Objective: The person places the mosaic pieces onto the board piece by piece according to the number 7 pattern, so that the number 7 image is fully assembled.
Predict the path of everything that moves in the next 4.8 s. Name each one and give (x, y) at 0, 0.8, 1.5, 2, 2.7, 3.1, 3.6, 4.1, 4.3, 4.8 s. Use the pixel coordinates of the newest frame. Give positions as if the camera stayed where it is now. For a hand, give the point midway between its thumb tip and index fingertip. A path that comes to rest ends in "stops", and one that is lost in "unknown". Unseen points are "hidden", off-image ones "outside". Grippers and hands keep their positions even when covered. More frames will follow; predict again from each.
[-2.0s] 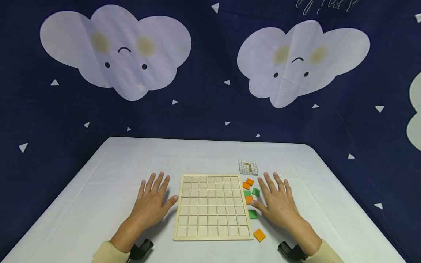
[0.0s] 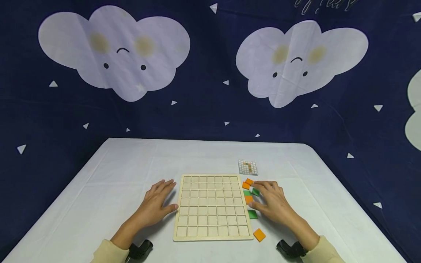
orange square mosaic tile: (249, 199) (249, 199) (249, 199) (249, 199) (249, 200) (249, 200) (249, 197) (247, 193) (244, 191) (234, 188)
right hand: (251, 194) (250, 196) (250, 200) (251, 201) (251, 202) (251, 201) (251, 199) (249, 195) (247, 193) (237, 189)

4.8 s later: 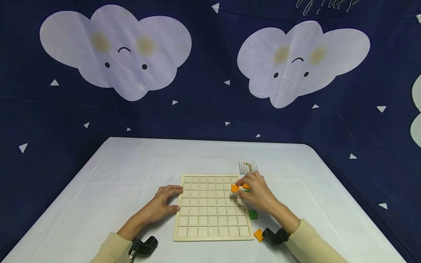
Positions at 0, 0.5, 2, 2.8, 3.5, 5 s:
orange square mosaic tile: (235, 188) (223, 186) (205, 182) (204, 184) stops
right hand: (237, 190) (226, 187) (205, 183) (205, 185) (204, 186) (230, 179)

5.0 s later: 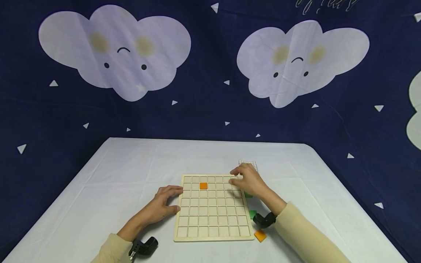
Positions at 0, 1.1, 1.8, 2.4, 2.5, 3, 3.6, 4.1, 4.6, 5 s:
green square mosaic tile: (256, 192) (256, 192) (256, 192) (256, 192) (256, 192) (256, 192) (255, 191) (249, 187) (241, 185) (232, 184)
right hand: (230, 179) (255, 188) (259, 192) (259, 193) (259, 193) (259, 193) (258, 191) (252, 188) (243, 186) (233, 186)

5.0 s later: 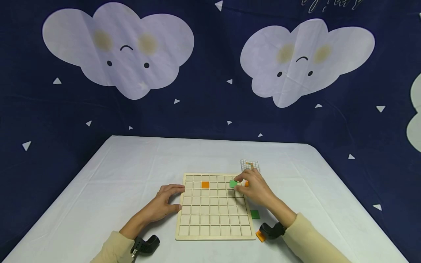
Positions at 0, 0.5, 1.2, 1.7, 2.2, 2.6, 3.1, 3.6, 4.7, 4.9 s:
green square mosaic tile: (234, 184) (225, 183) (218, 181) (215, 181) (214, 183) stops
right hand: (235, 186) (227, 185) (219, 183) (216, 182) (215, 184) (215, 185) (214, 187) (215, 184) (235, 176) (240, 177)

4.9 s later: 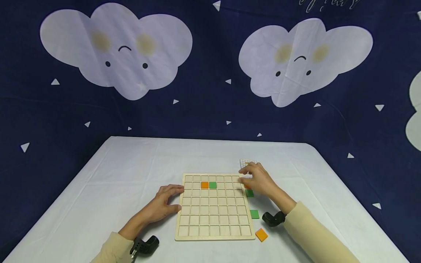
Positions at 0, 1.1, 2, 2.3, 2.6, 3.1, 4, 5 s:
orange square mosaic tile: (251, 181) (251, 181) (252, 180) (252, 180) (251, 179) (247, 178) (234, 179) (222, 179)
right hand: (239, 177) (253, 181) (255, 182) (255, 181) (254, 180) (250, 179) (236, 180) (224, 181)

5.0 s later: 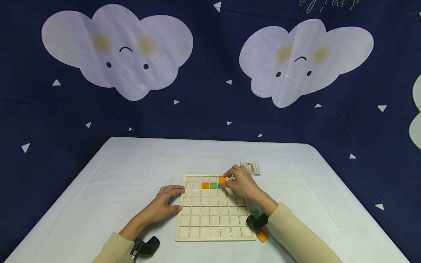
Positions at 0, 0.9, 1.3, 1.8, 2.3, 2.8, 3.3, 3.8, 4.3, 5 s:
right hand: (224, 182) (223, 186) (223, 186) (223, 187) (224, 184) (230, 183) (240, 188) (247, 197) (251, 207) (255, 216)

